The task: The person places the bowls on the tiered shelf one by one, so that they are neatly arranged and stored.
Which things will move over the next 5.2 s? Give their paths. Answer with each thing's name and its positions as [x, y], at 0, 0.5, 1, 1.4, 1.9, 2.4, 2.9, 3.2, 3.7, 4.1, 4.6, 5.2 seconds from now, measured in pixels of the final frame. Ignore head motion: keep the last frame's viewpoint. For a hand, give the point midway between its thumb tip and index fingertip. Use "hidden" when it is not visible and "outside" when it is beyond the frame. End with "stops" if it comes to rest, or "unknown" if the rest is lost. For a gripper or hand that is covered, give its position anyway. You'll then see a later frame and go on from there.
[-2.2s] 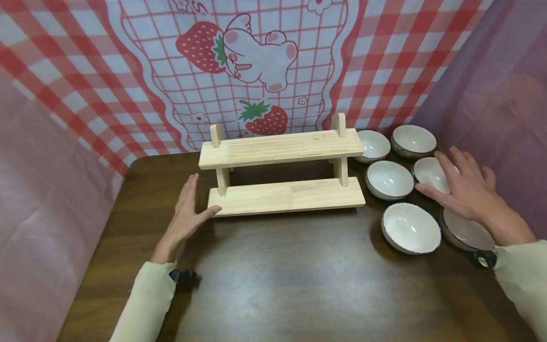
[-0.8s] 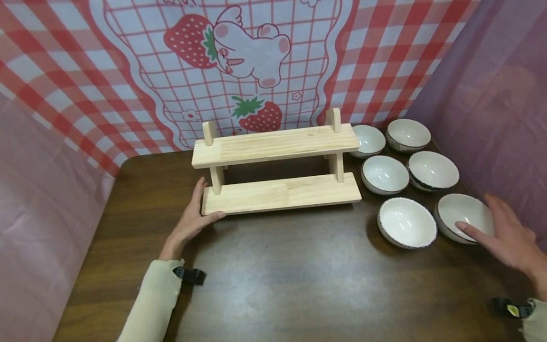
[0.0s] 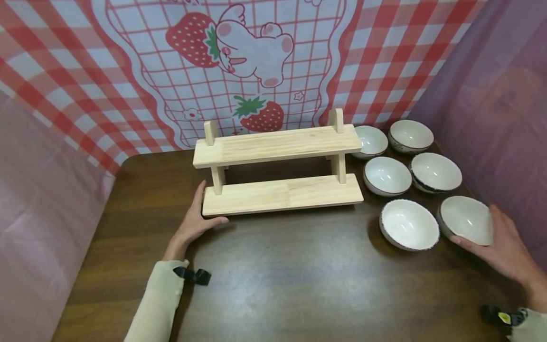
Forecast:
white ceramic bowl with brown rim: [466, 221] [467, 221] [467, 221] [467, 221] [468, 220] [483, 215] [481, 196] [469, 180] [442, 163] [417, 152] [384, 139] [352, 133]
right hand: [476, 218] [476, 219] [477, 219] [476, 218] [479, 217] [492, 212] [491, 192] [479, 176] [448, 160] [423, 149] [390, 137] [359, 131]

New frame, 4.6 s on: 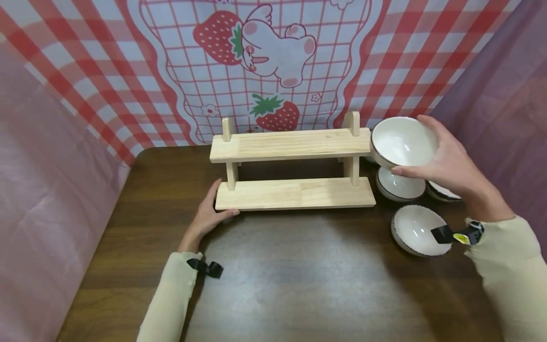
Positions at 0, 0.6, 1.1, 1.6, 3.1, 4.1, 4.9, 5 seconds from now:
white ceramic bowl with brown rim: [403, 143] [371, 136] [337, 132] [308, 131] [254, 126] [242, 130] stops
right hand: [408, 142] [376, 134] [344, 131] [316, 130] [262, 127] [252, 129] [249, 131] [248, 130]

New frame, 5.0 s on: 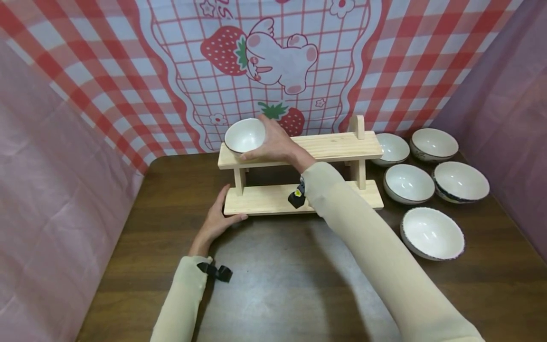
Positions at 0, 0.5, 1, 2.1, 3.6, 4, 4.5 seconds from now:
right hand: [254, 137] [255, 133] [262, 123] [285, 121] [353, 140] [376, 150] [403, 164]

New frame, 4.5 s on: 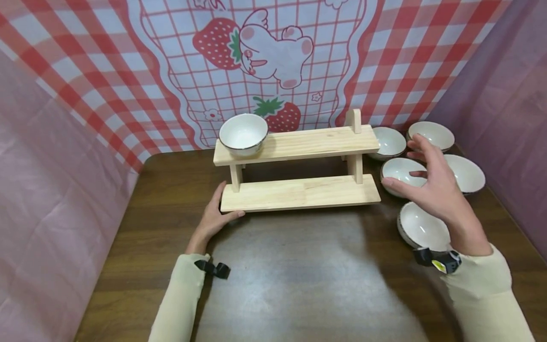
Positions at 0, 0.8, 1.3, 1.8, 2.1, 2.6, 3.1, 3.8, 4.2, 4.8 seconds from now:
right hand: [400, 157] [436, 182] [442, 197] [438, 209] [435, 212] [431, 217] [432, 223] stops

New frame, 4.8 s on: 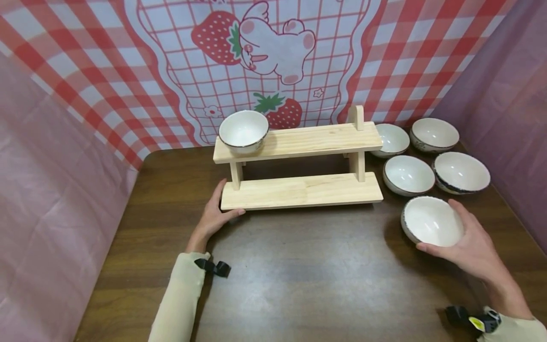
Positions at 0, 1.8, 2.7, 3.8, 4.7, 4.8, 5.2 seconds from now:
white ceramic bowl with speckled rim: [432, 222] [380, 168] [348, 147] [311, 126] [300, 124] stops
right hand: [437, 220] [386, 165] [354, 143] [319, 124] [307, 121] stops

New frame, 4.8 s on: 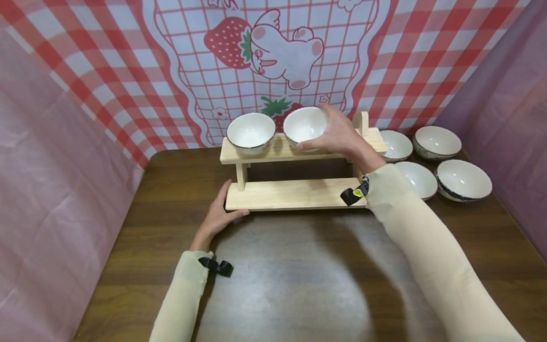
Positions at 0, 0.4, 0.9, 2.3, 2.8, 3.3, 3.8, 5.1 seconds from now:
right hand: [313, 125] [310, 127] [308, 126] [321, 117] [335, 114] [354, 122] [375, 132] [447, 150]

